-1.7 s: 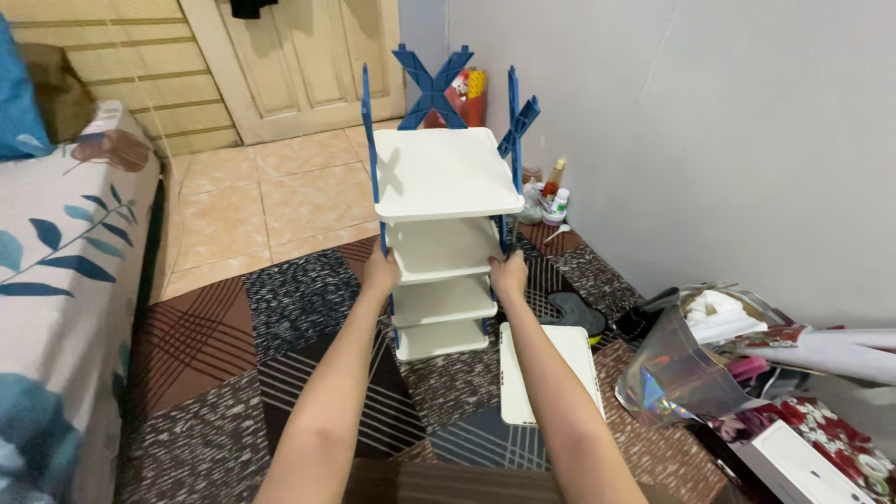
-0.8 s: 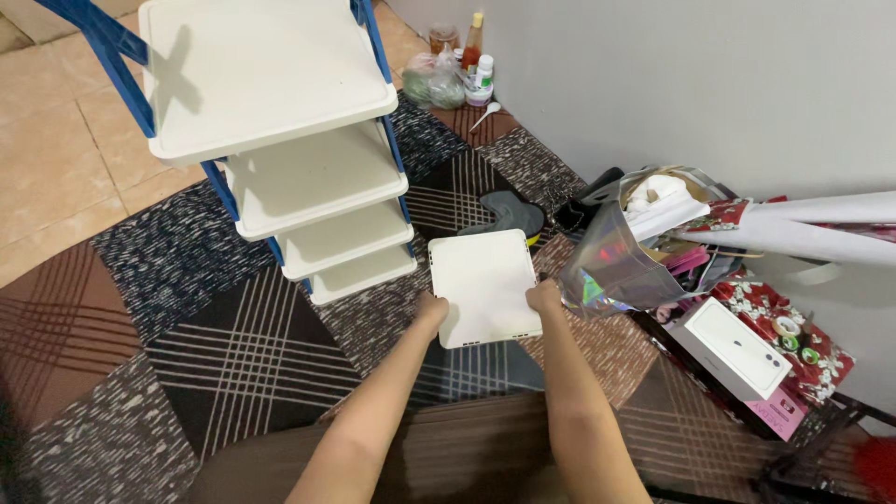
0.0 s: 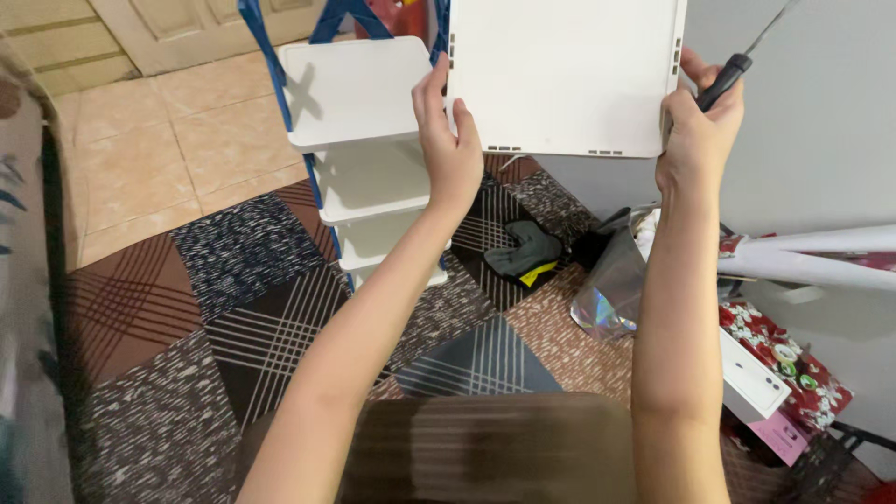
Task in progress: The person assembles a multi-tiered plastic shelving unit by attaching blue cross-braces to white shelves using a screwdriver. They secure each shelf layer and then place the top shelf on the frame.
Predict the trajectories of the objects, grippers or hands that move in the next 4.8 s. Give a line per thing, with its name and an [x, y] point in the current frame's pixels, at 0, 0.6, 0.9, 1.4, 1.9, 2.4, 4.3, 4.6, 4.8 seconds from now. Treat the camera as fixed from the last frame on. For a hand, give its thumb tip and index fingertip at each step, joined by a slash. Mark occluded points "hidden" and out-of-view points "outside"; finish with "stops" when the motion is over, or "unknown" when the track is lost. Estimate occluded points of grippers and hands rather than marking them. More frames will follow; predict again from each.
white plastic shelf panel: [560, 63] [362, 2] [317, 21] [375, 103] outside outside outside outside outside
white shelving unit with blue cross-braces: [371, 168] [371, 168] [371, 168] [371, 168] [371, 168] [371, 168] [371, 168] [334, 113] [333, 68]
black-handled screwdriver: [734, 70] outside [498, 31] outside outside outside hidden hidden outside
left hand: [460, 101]/[446, 58] [257, 12]/outside [307, 42]/[275, 29] [295, 38]/[302, 32] outside outside outside outside outside
right hand: [671, 98]/[703, 86] [503, 0]/outside [453, 39]/[473, 35] [481, 22]/outside outside outside unknown

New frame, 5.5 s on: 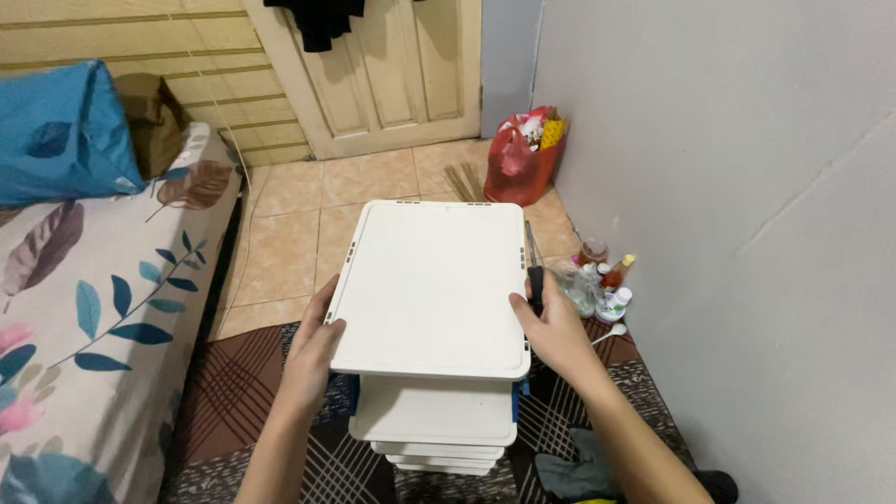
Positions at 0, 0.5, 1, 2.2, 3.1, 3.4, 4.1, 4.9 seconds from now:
white plastic shelf panel: [434, 287] [473, 243] [494, 226] [491, 206] [479, 236] [480, 232] [472, 252] [475, 247]
black-handled screwdriver: [535, 274] [572, 243] [587, 228] [597, 220] [586, 246] [588, 242] [590, 260] [589, 259]
left hand: [341, 320]/[339, 277] [386, 272]/[376, 230] [420, 255]/[405, 217] [401, 238]/[396, 197] [391, 259]/[391, 222] [389, 256]/[390, 223] [373, 268]/[386, 246] [380, 278]/[391, 249]
right hand: [512, 295]/[524, 288] [552, 259]/[572, 255] [575, 245]/[598, 247] [579, 237]/[600, 238] [562, 257]/[592, 257] [564, 256]/[594, 255] [560, 282]/[581, 275] [563, 275]/[582, 271]

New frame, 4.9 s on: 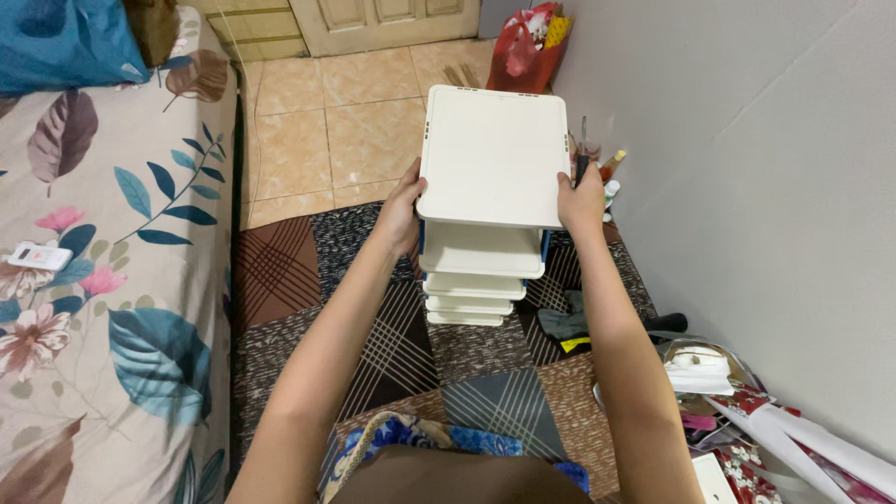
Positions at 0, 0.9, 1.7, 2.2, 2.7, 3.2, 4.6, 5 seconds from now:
white plastic shelf panel: [494, 154] [495, 163] [510, 174] [514, 193] [513, 189] [516, 190] [506, 179] [510, 182]
white shelving unit with blue cross-braces: [477, 269] [477, 269] [477, 269] [482, 296] [482, 293] [479, 289] stops
black-handled screwdriver: [581, 161] [584, 171] [604, 192] [611, 218] [613, 213] [616, 208] [604, 200] [608, 200]
left hand: [424, 180]/[425, 160] [413, 188]/[418, 170] [453, 241]/[441, 209] [455, 261]/[448, 229] [447, 250]/[445, 223] [425, 228]/[440, 211] [428, 208]/[432, 205] [434, 213]/[436, 202]
right hand: [562, 175]/[575, 171] [561, 185]/[576, 183] [581, 198]/[593, 199] [588, 220]/[598, 230] [588, 218]/[597, 222] [591, 214]/[600, 216] [578, 206]/[589, 209] [581, 206]/[592, 209]

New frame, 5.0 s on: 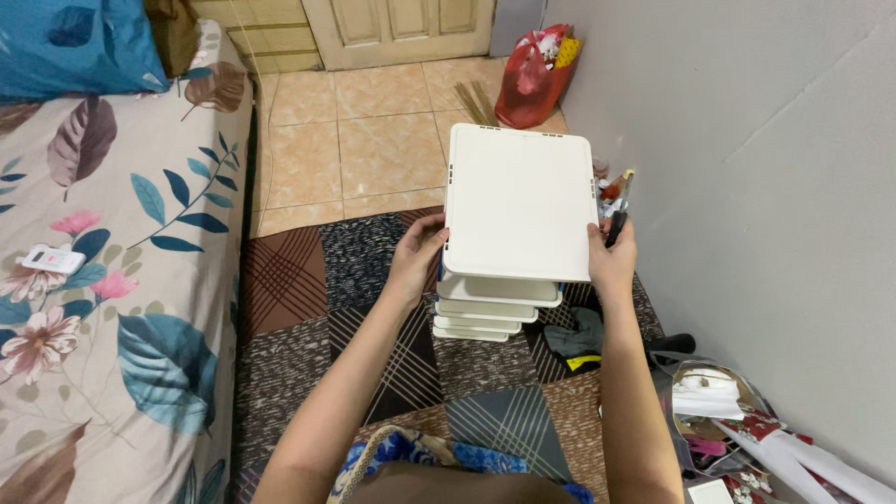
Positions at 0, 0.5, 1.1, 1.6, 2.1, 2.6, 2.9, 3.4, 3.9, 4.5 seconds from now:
white plastic shelf panel: [521, 200] [522, 198] [522, 188] [515, 187] [500, 183] [498, 179] [500, 186] [499, 184] [506, 183] [513, 185]
black-handled screwdriver: [619, 218] [620, 219] [620, 211] [617, 213] [591, 236] [593, 237] [593, 239] [592, 239] [606, 229] [626, 205]
left hand: [445, 230]/[448, 219] [444, 228]/[449, 221] [448, 210]/[443, 190] [560, 281]/[578, 222] [537, 259]/[573, 220] [534, 252]/[572, 215] [533, 260]/[574, 224] [537, 270]/[570, 228] [558, 254]/[556, 209] [564, 285]/[571, 215]
right hand: [592, 224]/[603, 227] [595, 224]/[605, 227] [593, 213]/[603, 223] [594, 219]/[596, 217] [562, 247]/[572, 223] [557, 250]/[568, 227] [561, 250]/[571, 227] [562, 251]/[570, 228] [603, 232]/[594, 229] [601, 202]/[618, 199]

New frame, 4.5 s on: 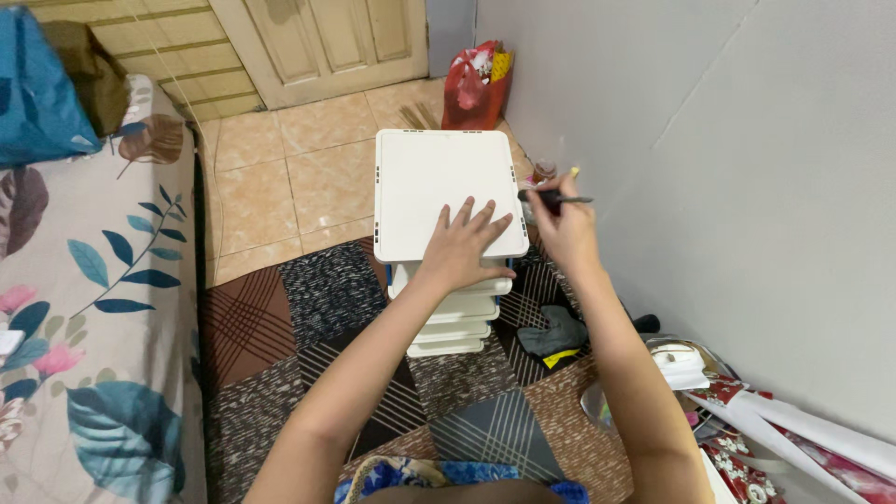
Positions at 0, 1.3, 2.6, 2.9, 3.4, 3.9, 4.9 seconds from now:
black-handled screwdriver: [553, 197] [557, 193] [502, 192] [406, 178] [379, 210] [401, 190] [528, 166]
left hand: [512, 282]/[508, 214] [498, 265]/[500, 206] [395, 239]/[373, 211] [400, 243]/[390, 219] [399, 245]/[387, 218] [400, 246]/[391, 222] [414, 227]/[381, 188]
right hand: [530, 197]/[546, 192] [527, 193]/[538, 199] [480, 190]/[494, 194] [382, 188]/[400, 189] [372, 193]/[387, 193] [375, 203]/[390, 202] [496, 167]/[508, 167]

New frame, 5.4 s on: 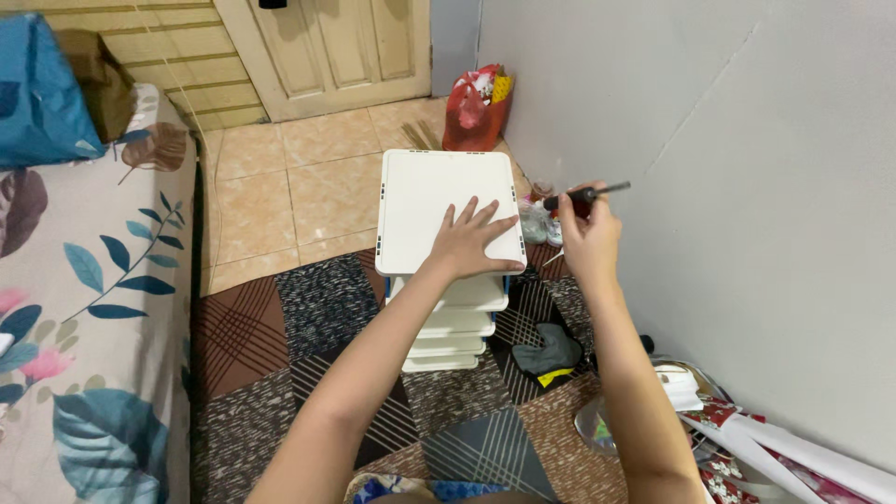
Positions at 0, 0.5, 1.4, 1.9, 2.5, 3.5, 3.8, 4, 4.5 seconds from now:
white plastic shelf panel: [449, 210] [453, 209] [443, 211] [429, 218] [438, 246] [399, 240] [401, 238] [395, 236] [399, 245]
white shelving unit with blue cross-braces: [451, 315] [451, 315] [445, 312] [437, 320] [417, 350] [411, 336] [412, 331] [414, 338] [414, 338]
black-handled screwdriver: [584, 196] [530, 230] [522, 214] [517, 243] [490, 340] [498, 229] [506, 224] [495, 218] [458, 266]
left hand: [520, 274]/[515, 217] [526, 276]/[521, 217] [389, 280]/[376, 264] [373, 266]/[367, 267] [382, 220]/[395, 220] [329, 233]/[326, 220] [335, 250]/[330, 234] [418, 273]/[398, 241] [421, 288]/[404, 256]
right hand: [553, 206]/[564, 207] [520, 237]/[526, 213] [505, 216]/[519, 208] [501, 241]/[515, 233] [467, 326]/[486, 323] [474, 230]/[497, 221] [494, 211]/[506, 206] [482, 214]/[482, 199] [438, 268]/[451, 267]

